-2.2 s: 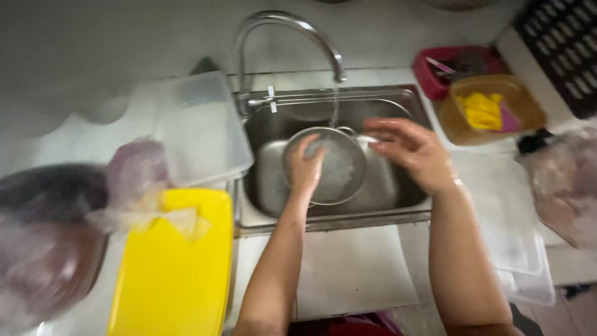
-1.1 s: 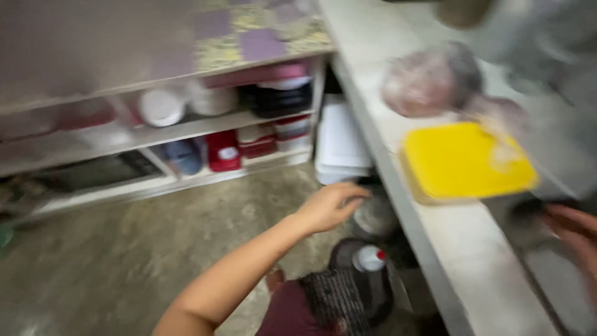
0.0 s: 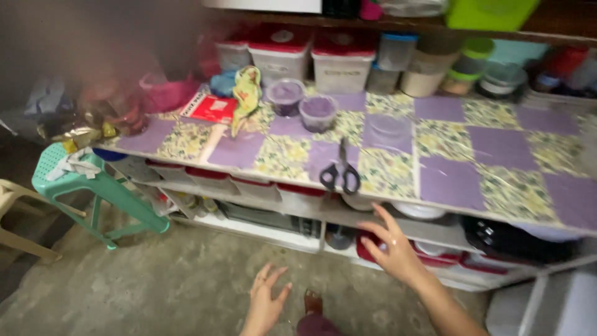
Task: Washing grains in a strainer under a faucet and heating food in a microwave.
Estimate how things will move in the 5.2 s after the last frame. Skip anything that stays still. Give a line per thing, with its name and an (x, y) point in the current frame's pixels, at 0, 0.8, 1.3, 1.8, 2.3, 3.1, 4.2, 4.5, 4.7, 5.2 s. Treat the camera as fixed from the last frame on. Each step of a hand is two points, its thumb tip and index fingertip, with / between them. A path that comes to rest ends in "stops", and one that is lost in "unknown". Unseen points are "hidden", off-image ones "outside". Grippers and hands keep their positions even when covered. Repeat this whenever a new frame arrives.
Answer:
green and white patterned cloth: (245, 96) (245, 96) (251, 86) (256, 75) (262, 64) (309, 106) (252, 116) stops
left hand: (287, 284)/(283, 265) (270, 38)/(256, 14) outside outside (267, 62)/(265, 55) (261, 111)/(262, 107) outside outside outside (287, 91)/(291, 85)
right hand: (363, 240)/(360, 222) (296, 11)/outside outside outside (290, 52)/(284, 40) (309, 90)/(305, 91) (297, 124)/(298, 112) (304, 116)/(305, 105) (310, 95)/(315, 78) (340, 38)/outside

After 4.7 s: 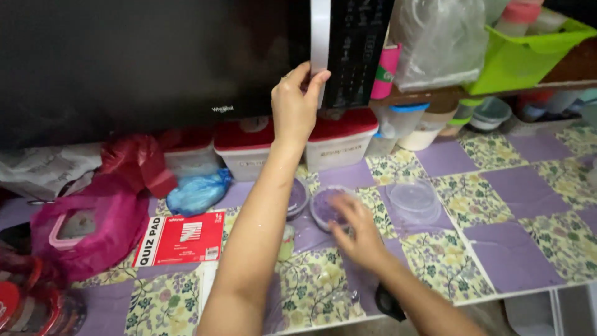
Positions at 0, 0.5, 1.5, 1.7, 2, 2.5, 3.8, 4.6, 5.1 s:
black Whirlpool microwave door with silver handle: (173, 56) (231, 49) stops
left hand: (323, 75)/(314, 67) (299, 225)/(301, 216) (341, 264)/(338, 259) (386, 300)/(380, 291) (325, 316)/(314, 299) (47, 137)/(39, 119) outside outside outside
right hand: (332, 224)/(332, 201) (349, 144)/(360, 100) (414, 319)/(412, 300) outside/(436, 335) outside (82, 252)/(57, 233) (44, 178)/(28, 177) outside/(24, 5) (2, 70)/(32, 10)

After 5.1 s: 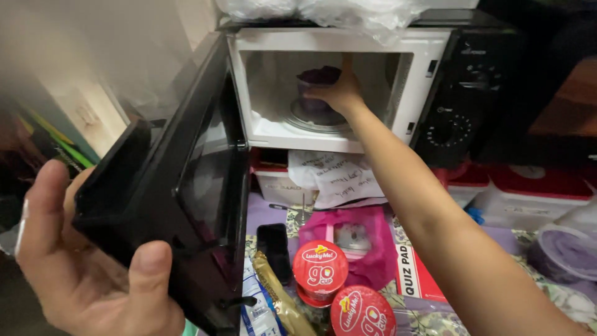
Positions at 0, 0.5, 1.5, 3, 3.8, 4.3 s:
small black microwave door: (182, 182) (233, 188) (353, 130) (325, 95) (339, 112) (339, 112)
black microwave timer knob: (449, 129) (449, 129) (449, 129) (449, 129) (460, 138) (461, 138)
left hand: (164, 242)/(56, 188) (250, 237)/(164, 184) (469, 132)/(470, 66) (452, 86)/(473, 17) (437, 152)/(453, 91) (422, 198)/(426, 138)
right hand: (307, 96)/(350, 49) (364, 168)/(367, 145) (432, 63)/(418, 67) (550, 66)/(544, 54) (457, 133)/(443, 159) (469, 131)/(440, 154)

